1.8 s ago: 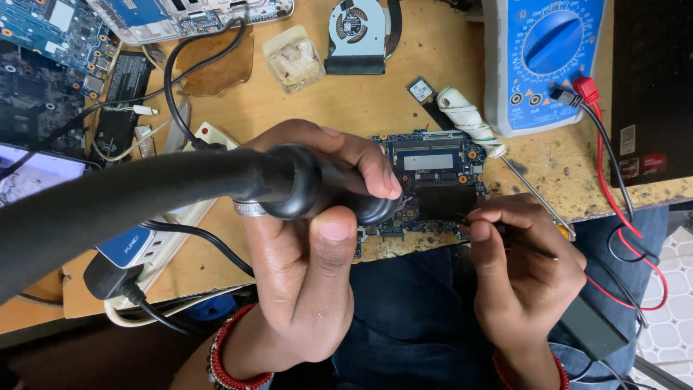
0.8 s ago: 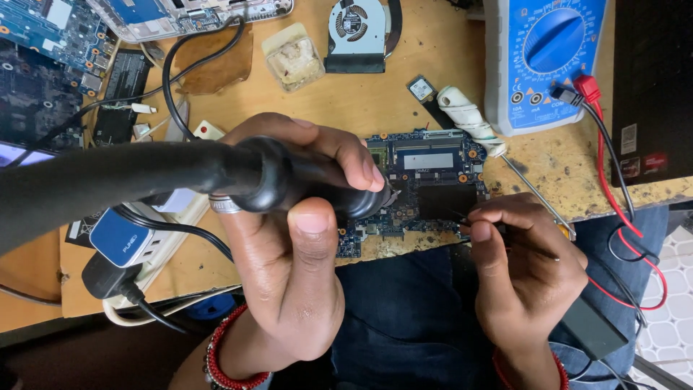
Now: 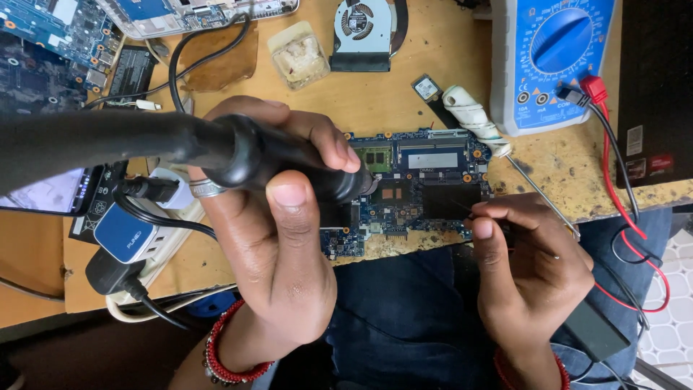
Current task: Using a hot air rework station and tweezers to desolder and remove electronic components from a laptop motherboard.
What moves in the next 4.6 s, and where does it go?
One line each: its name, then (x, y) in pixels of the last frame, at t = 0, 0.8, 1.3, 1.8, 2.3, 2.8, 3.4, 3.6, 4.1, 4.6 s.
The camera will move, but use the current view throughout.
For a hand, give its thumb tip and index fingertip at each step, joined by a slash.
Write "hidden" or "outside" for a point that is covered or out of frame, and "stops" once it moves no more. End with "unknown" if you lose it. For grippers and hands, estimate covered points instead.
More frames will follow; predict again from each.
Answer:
black hot air gun handpiece: (276, 160) (275, 158) (270, 159) (270, 157) (255, 166) (253, 166) (251, 179) (249, 182) (267, 189) (282, 183)
black tweezers: (480, 216) (481, 216) (481, 215) (482, 215) (440, 234) (411, 229) (407, 245) (415, 246) (469, 246) (475, 239)
left hand: (292, 180)/(280, 121) (289, 178)/(275, 121) (286, 179)/(271, 121) (283, 177)/(271, 122) (270, 183)/(253, 125) (270, 188)/(254, 128) (258, 196)/(244, 134) (255, 204)/(239, 137) (271, 217)/(257, 144) (286, 206)/(283, 140)
right hand: (483, 214)/(479, 215) (483, 213)/(481, 212) (484, 214)/(483, 213) (485, 214)/(483, 213) (433, 236)/(433, 228) (410, 241)/(409, 233) (403, 254)/(400, 244) (418, 258)/(413, 249) (464, 249)/(457, 238) (477, 241)/(470, 235)

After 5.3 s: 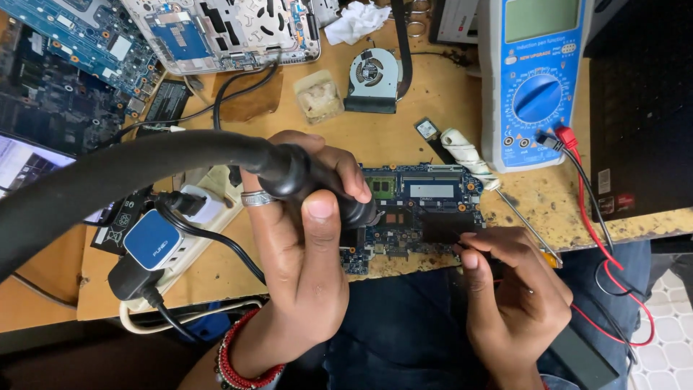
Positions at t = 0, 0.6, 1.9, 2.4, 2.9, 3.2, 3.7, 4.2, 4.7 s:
black hot air gun handpiece: (314, 182) (312, 181) (343, 190) (348, 191) stops
black tweezers: (466, 246) (467, 245) (471, 243) (478, 240) (482, 239) (487, 249) stops
left hand: (318, 195)/(318, 152) (321, 193)/(320, 151) (349, 204)/(351, 167) (355, 205)/(355, 170) (360, 205)/(357, 171) (358, 204)/(360, 168) (360, 205)/(357, 168) (365, 207)/(364, 171) (363, 208)/(366, 173)
right hand: (470, 247)/(466, 243) (469, 246)/(466, 244) (474, 244)/(470, 242) (483, 240)/(479, 238) (488, 240)/(481, 238) (495, 247)/(488, 243) (495, 245)/(487, 241) (494, 249)/(484, 243) (491, 254)/(481, 249)

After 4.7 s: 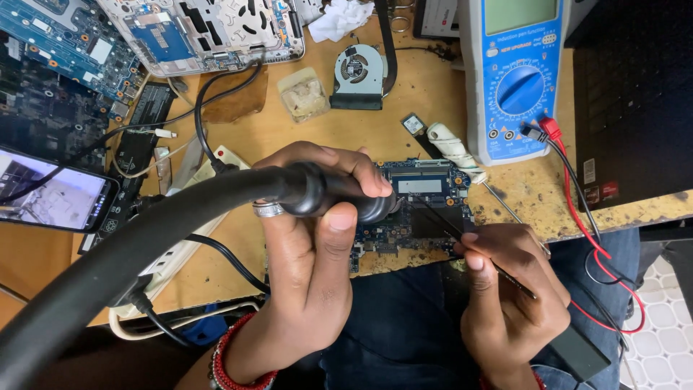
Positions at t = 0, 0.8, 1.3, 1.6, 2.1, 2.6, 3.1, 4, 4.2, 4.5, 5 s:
black hot air gun handpiece: (330, 193) (315, 193) (332, 197) (334, 200) (334, 199) (335, 198) (331, 195) (327, 200) stops
black tweezers: (472, 247) (435, 241) (461, 243) (463, 250) (462, 257) (461, 258) (455, 257) (441, 260) (444, 259) (444, 259) (438, 258)
left hand: (339, 208)/(344, 172) (332, 208)/(326, 168) (347, 218)/(341, 171) (349, 221)/(341, 175) (347, 222)/(346, 175) (349, 220)/(347, 173) (346, 217)/(346, 172) (346, 223)/(349, 175) stops
right hand: (477, 249)/(468, 244) (444, 251)/(434, 245) (472, 255)/(460, 248) (475, 261)/(465, 252) (474, 267)/(465, 259) (469, 268)/(463, 259) (466, 268)/(457, 260) (452, 271)/(442, 262) (455, 268)/(445, 259) (454, 269)/(445, 260) (448, 267)/(439, 261)

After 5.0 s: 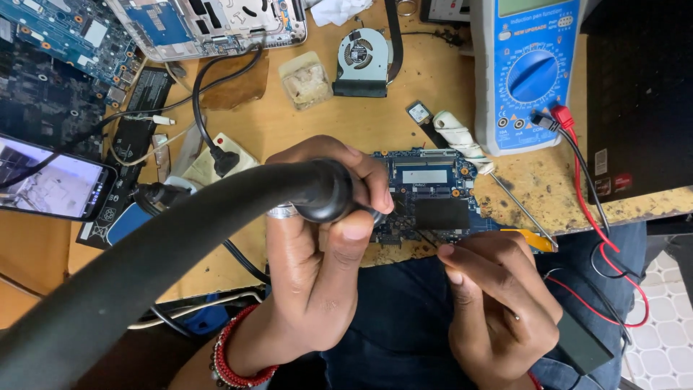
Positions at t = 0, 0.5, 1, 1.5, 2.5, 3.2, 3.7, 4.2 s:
black hot air gun handpiece: (331, 194) (321, 190) (314, 185) (322, 188) (337, 194) (333, 194) (326, 193) (334, 195)
black tweezers: (445, 253) (434, 254) (431, 242) (439, 236) (457, 237) (457, 242) (438, 247) (458, 246)
left hand: (356, 219)/(355, 167) (344, 216)/(346, 163) (340, 203)/(331, 158) (346, 207)/(339, 158) (359, 217)/(352, 168) (352, 216)/(351, 166) (350, 214)/(347, 163) (357, 218)/(355, 166)
right hand: (456, 263)/(446, 257) (449, 268)/(438, 261) (440, 254)/(428, 246) (448, 250)/(436, 242) (464, 252)/(459, 239) (467, 256)/(456, 248) (451, 257)/(440, 252) (471, 257)/(460, 249)

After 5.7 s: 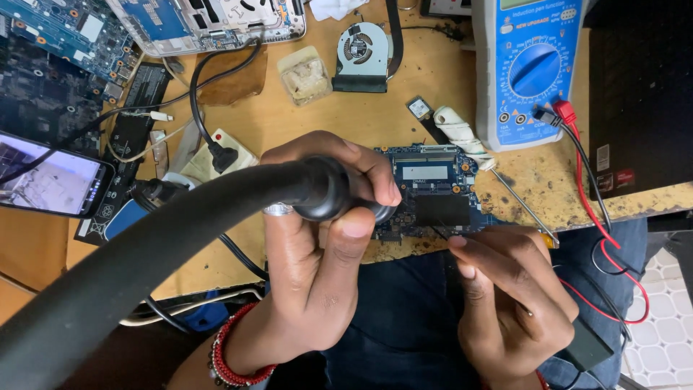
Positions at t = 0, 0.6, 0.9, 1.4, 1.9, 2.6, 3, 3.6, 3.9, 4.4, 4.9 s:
black hot air gun handpiece: (334, 192) (334, 191) (333, 192) (332, 191) (331, 191) (333, 188) (331, 186) (335, 191) (334, 192) (326, 189) (318, 186)
black tweezers: (455, 244) (460, 240) (460, 248) (460, 247) (462, 249) (463, 246) (460, 241) (453, 235) (451, 235) (441, 237) (434, 238)
left hand: (357, 214)/(354, 161) (358, 214)/(354, 162) (356, 215)/(353, 161) (355, 213)/(352, 162) (354, 215)/(350, 162) (355, 213)/(349, 163) (353, 212)/(348, 162) (362, 214)/(357, 161) (359, 215)/(355, 162) (352, 211)/(345, 160) (344, 209)/(341, 155)
right hand: (467, 255)/(458, 246) (473, 253)/(464, 245) (473, 258)/(463, 247) (474, 257)/(464, 248) (478, 260)/(469, 248) (478, 256)/(467, 246) (474, 254)/(465, 243) (466, 250)/(456, 238) (463, 251)/(453, 239) (456, 253)/(444, 243) (446, 251)/(436, 244)

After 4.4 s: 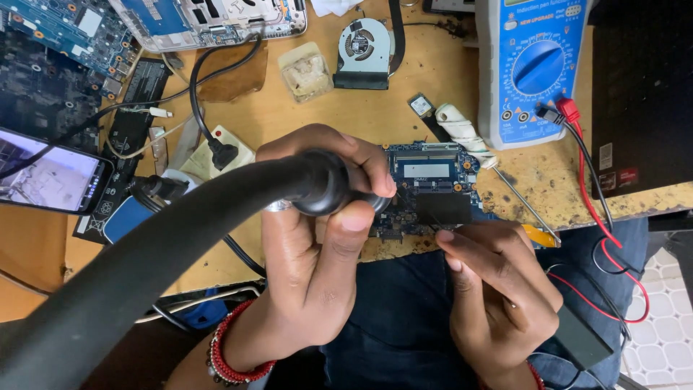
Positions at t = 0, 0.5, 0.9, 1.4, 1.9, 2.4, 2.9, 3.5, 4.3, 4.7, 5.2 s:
black hot air gun handpiece: (329, 185) (321, 182) (316, 181) (313, 181) (312, 179) (316, 184) (314, 185) (313, 183) (317, 183) stops
left hand: (356, 207)/(349, 156) (349, 206)/(344, 151) (345, 203)/(341, 150) (344, 202)/(339, 147) (343, 201)/(337, 146) (344, 208)/(341, 149) (345, 208)/(341, 152) (342, 207)/(338, 147) (346, 207)/(343, 149) stops
right hand: (459, 251)/(447, 241) (449, 249)/(439, 241) (442, 250)/(433, 242) (443, 252)/(433, 244) (444, 249)/(433, 244) (445, 252)/(434, 246) (447, 252)/(437, 246) (449, 251)/(436, 244) (447, 247)/(435, 241) (450, 249)/(439, 244) (452, 250)/(440, 244)

